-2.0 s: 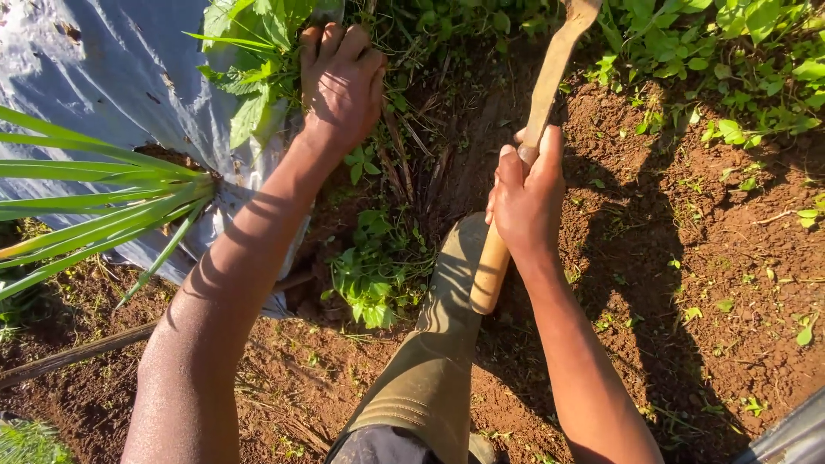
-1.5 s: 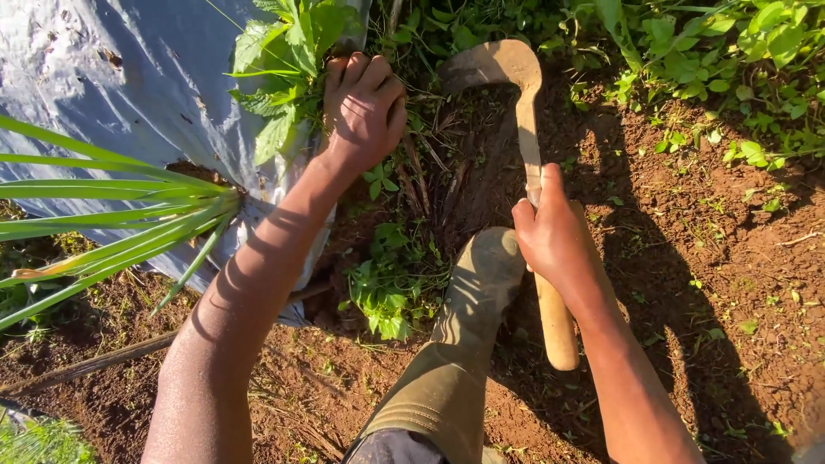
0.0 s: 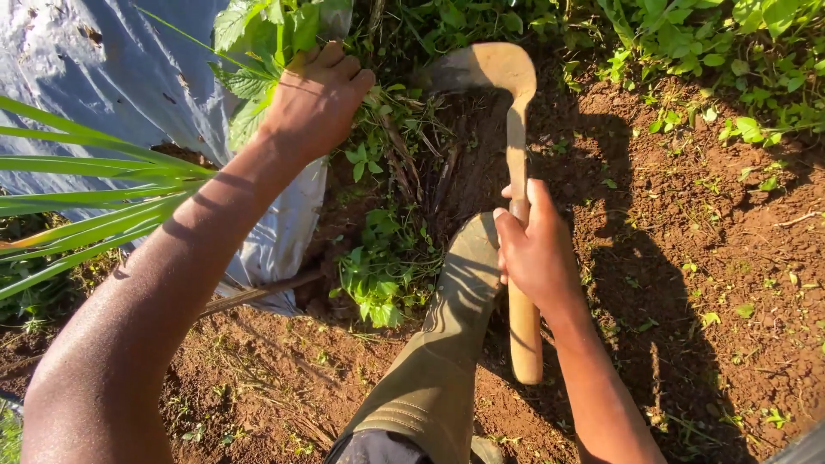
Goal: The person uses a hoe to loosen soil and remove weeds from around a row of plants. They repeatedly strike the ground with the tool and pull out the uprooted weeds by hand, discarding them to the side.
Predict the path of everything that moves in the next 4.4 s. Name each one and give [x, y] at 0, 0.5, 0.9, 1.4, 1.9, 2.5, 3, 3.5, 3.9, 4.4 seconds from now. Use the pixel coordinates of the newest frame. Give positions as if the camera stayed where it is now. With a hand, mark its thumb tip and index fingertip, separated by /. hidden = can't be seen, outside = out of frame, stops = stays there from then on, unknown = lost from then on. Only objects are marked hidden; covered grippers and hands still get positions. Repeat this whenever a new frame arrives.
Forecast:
sickle with wooden handle: [518, 180] [529, 168] [516, 185] [517, 176] [510, 197] [516, 190] [528, 221] [480, 276] [459, 273] [515, 256]
pile of pulled weeds: [383, 271] [383, 271] [383, 271] [383, 271] [383, 271] [383, 271] [383, 271] [383, 271] [383, 271] [377, 293]
bunch of weeds with roots and dry stems: [391, 113] [393, 118] [401, 131] [405, 144] [418, 178] [404, 178] [398, 205] [376, 276] [361, 268] hidden
left hand: [346, 88]/[353, 91] [353, 100]/[354, 114] [360, 113]/[355, 121] [370, 169]/[364, 168] [395, 198]/[393, 191] [389, 207]/[379, 195] [387, 235]/[378, 220] [349, 311]/[347, 293] [347, 308]/[336, 269] [388, 301]/[387, 295]
right hand: [501, 211]/[502, 203] [513, 196]/[514, 186] [512, 214]/[510, 208] [510, 211]/[507, 196] [520, 238]/[512, 220] [513, 216]/[514, 210] [523, 255]/[523, 248] [482, 314]/[483, 297] [458, 291]/[471, 259] [511, 288]/[529, 254]

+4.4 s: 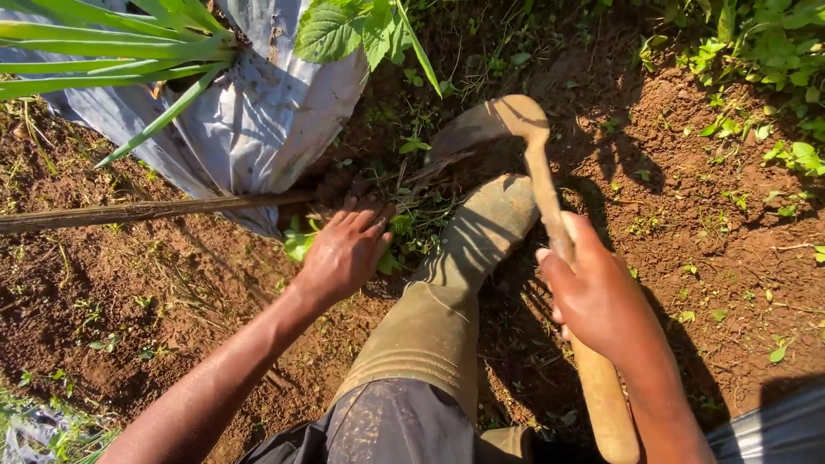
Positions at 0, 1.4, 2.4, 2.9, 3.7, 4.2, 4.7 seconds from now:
sickle with wooden handle: [554, 226] [776, 335] [781, 331] [790, 326] [791, 327] [694, 226] [672, 258]
broad-leaved weed: [357, 28] [357, 28] [357, 28] [357, 28] outside outside [384, 130]
left hand: [387, 244]/[381, 237] [448, 78]/[458, 80] [435, 25]/[452, 11] [426, 34]/[446, 30] [447, 61]/[467, 3] [418, 19]/[414, 36] [437, 141]/[431, 160]
right hand: [549, 257]/[563, 227] [743, 337]/[764, 322] [741, 335]/[761, 321] [743, 332]/[765, 319] [738, 337]/[765, 321] [654, 245]/[676, 234] [635, 277]/[651, 255]

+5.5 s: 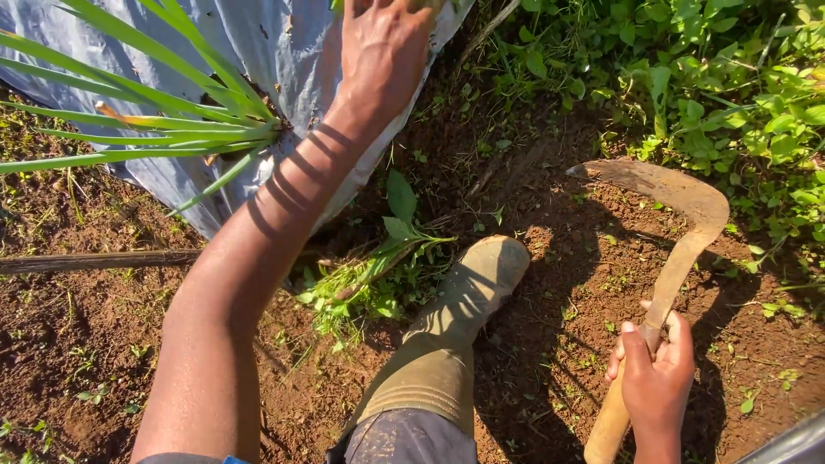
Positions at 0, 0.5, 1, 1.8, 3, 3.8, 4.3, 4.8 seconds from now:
sickle with wooden handle: [660, 307] [664, 306] [663, 308] [647, 307] [581, 259] [552, 269] [656, 330] [646, 347]
small leafy weed sprig: [414, 28] [427, 18] [434, 103] [413, 197] [415, 209] [415, 208] hidden hidden
right hand: [628, 323]/[639, 305] [632, 323]/[642, 304] [633, 322]/[643, 304] [619, 321]/[627, 303] [579, 274]/[589, 253] [561, 297]/[569, 269] [634, 347]/[637, 334] [626, 361]/[633, 344]

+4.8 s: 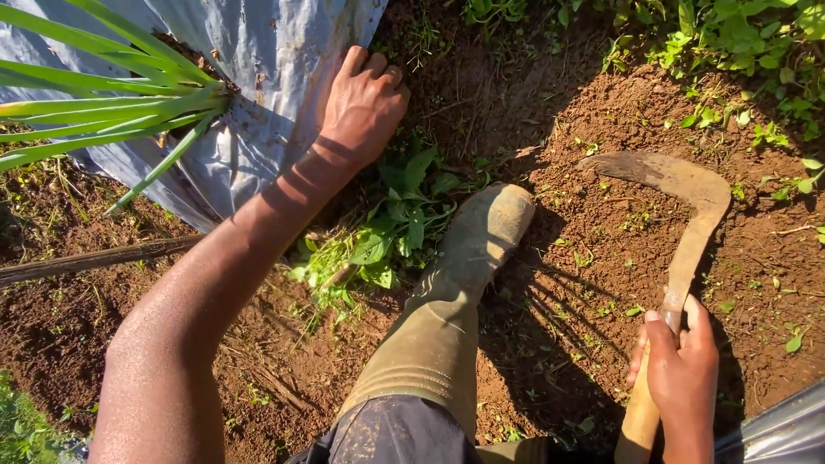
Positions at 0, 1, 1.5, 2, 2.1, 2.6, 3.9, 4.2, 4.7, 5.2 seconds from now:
sickle with wooden handle: [675, 294] [671, 293] [670, 292] [672, 292] [673, 293] [673, 291] outside outside outside [690, 383]
left hand: [394, 93]/[388, 104] [406, 130]/[408, 139] [419, 170]/[416, 186] [410, 21]/[430, 13] [417, 23]/[427, 26] [402, 18]/[414, 36] [444, 211]/[442, 206] [437, 253]/[432, 246] [239, 289]/[244, 281] [316, 295]/[332, 273]
right hand: [651, 312]/[660, 291] [646, 308]/[665, 283] [644, 304]/[667, 283] [646, 305]/[667, 284] [646, 306]/[660, 289] [648, 305]/[669, 283] outside outside outside [710, 338]/[692, 348]

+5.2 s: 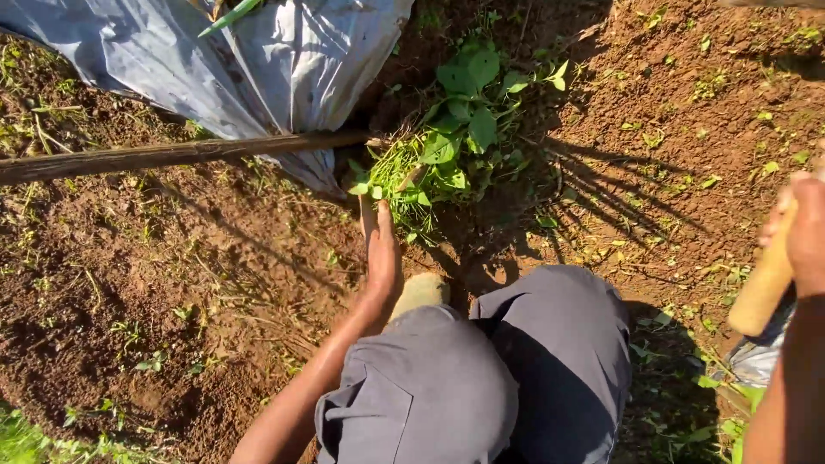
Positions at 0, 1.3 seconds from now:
sickle with wooden handle: [786, 232] [646, 133]
pile of pulled weeds: [432, 152] [450, 140]
left hand: [380, 211]/[382, 202] [434, 188]/[432, 205]
right hand: [804, 181]/[783, 198] [630, 147]/[636, 121]

